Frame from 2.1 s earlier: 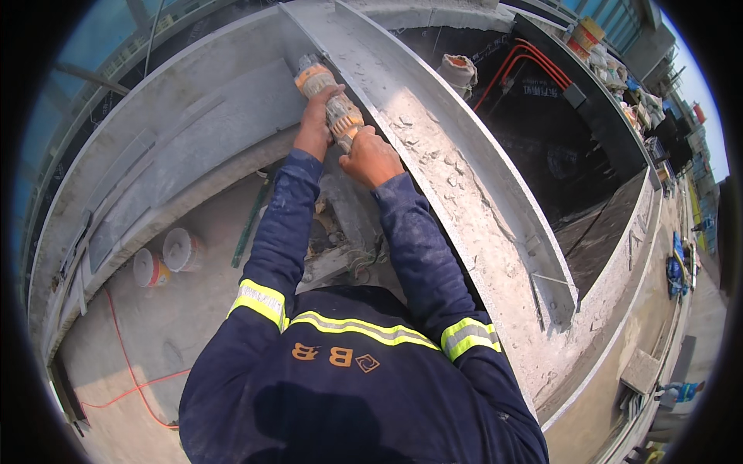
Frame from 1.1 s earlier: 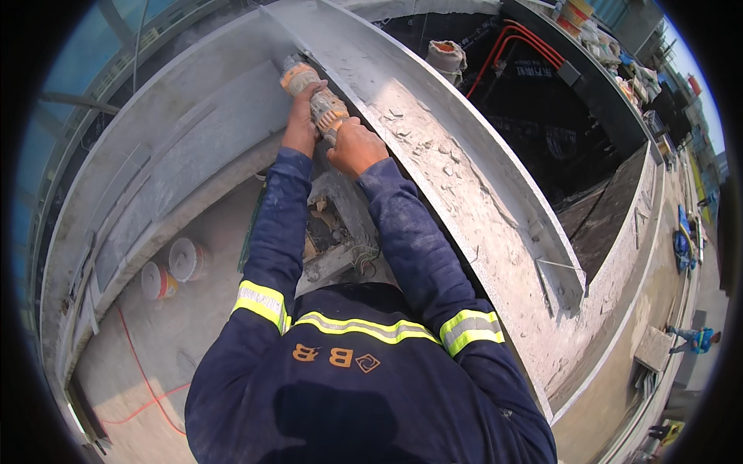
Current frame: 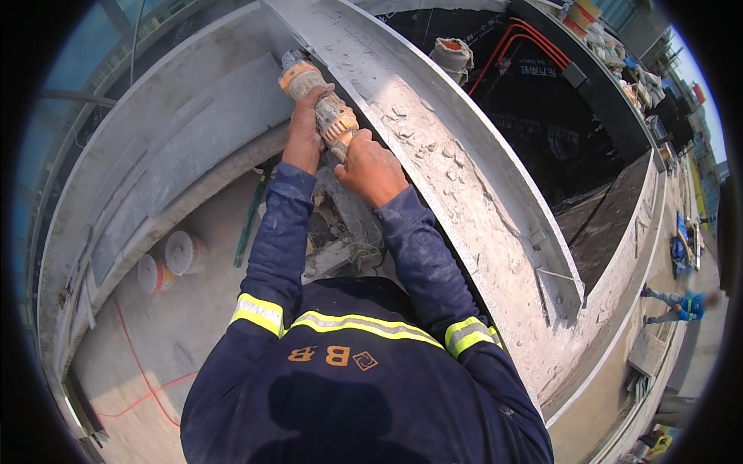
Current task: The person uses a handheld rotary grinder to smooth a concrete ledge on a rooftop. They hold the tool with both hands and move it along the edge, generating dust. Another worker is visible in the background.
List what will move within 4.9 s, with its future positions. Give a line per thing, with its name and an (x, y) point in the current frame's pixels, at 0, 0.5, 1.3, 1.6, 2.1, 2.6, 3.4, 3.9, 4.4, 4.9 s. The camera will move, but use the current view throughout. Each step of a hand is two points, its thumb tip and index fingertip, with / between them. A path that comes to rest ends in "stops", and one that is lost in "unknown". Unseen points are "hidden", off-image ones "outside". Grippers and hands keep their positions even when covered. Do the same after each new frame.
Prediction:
orange and grey angle grinder: (320, 103) (321, 99) (322, 99) (322, 98) (315, 96) (275, 120) (272, 138) (265, 140) (267, 141) (304, 129)
left hand: (327, 85)/(331, 88) (331, 84)/(329, 90) (334, 84)/(331, 89) (334, 80)/(332, 85) (312, 91)/(317, 82) (267, 109)/(283, 118) (254, 127)/(278, 127) (257, 123)/(273, 121) (259, 126)/(276, 124) (298, 107)/(306, 107)
right hand: (340, 167)/(363, 150) (341, 164)/(364, 145) (344, 163)/(365, 144) (333, 165)/(367, 137) (334, 158)/(354, 128) (312, 188)/(329, 144) (313, 203)/(326, 169) (313, 203)/(316, 171) (311, 207)/(314, 171) (365, 209)/(371, 161)

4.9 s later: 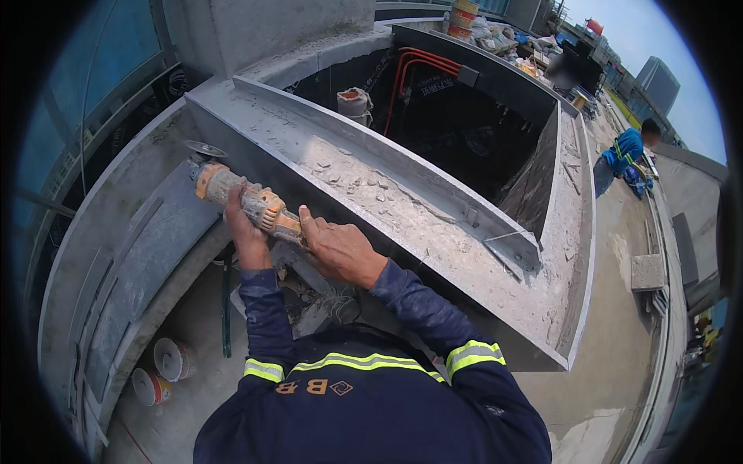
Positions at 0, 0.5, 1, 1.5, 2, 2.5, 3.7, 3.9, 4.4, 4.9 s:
orange and grey angle grinder: (247, 200) (254, 170) (249, 171) (251, 171) stops
left hand: (237, 184)/(244, 183) (257, 155)/(257, 156) (253, 157)/(255, 159) (255, 158)/(257, 161) stops
right hand: (316, 249)/(307, 208) (306, 228)/(307, 181) (301, 224)/(302, 180) (300, 225)/(302, 180) (300, 226)/(304, 181) stops

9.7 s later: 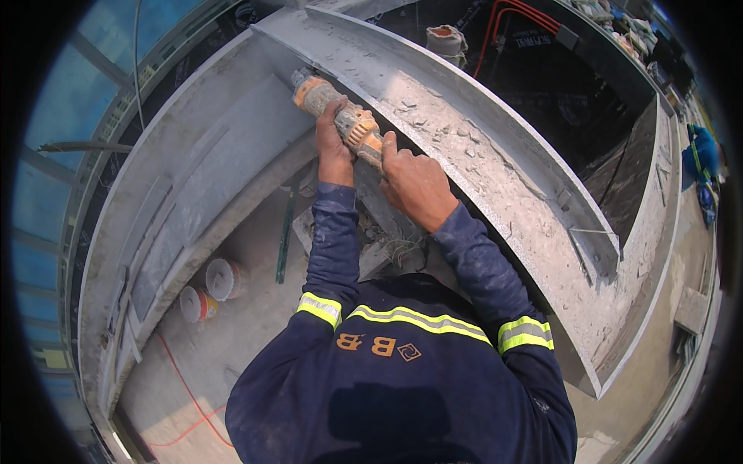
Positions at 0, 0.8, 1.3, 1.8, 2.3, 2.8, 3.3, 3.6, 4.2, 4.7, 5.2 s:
right hand: (394, 175)/(396, 137) (379, 155)/(383, 121) (387, 176)/(394, 133) (386, 163)/(389, 129) (389, 167)/(393, 131) (390, 177)/(397, 133) (382, 167)/(389, 126) (389, 177)/(397, 132) (390, 174)/(395, 131) (388, 173)/(395, 129) (392, 179)/(398, 135)

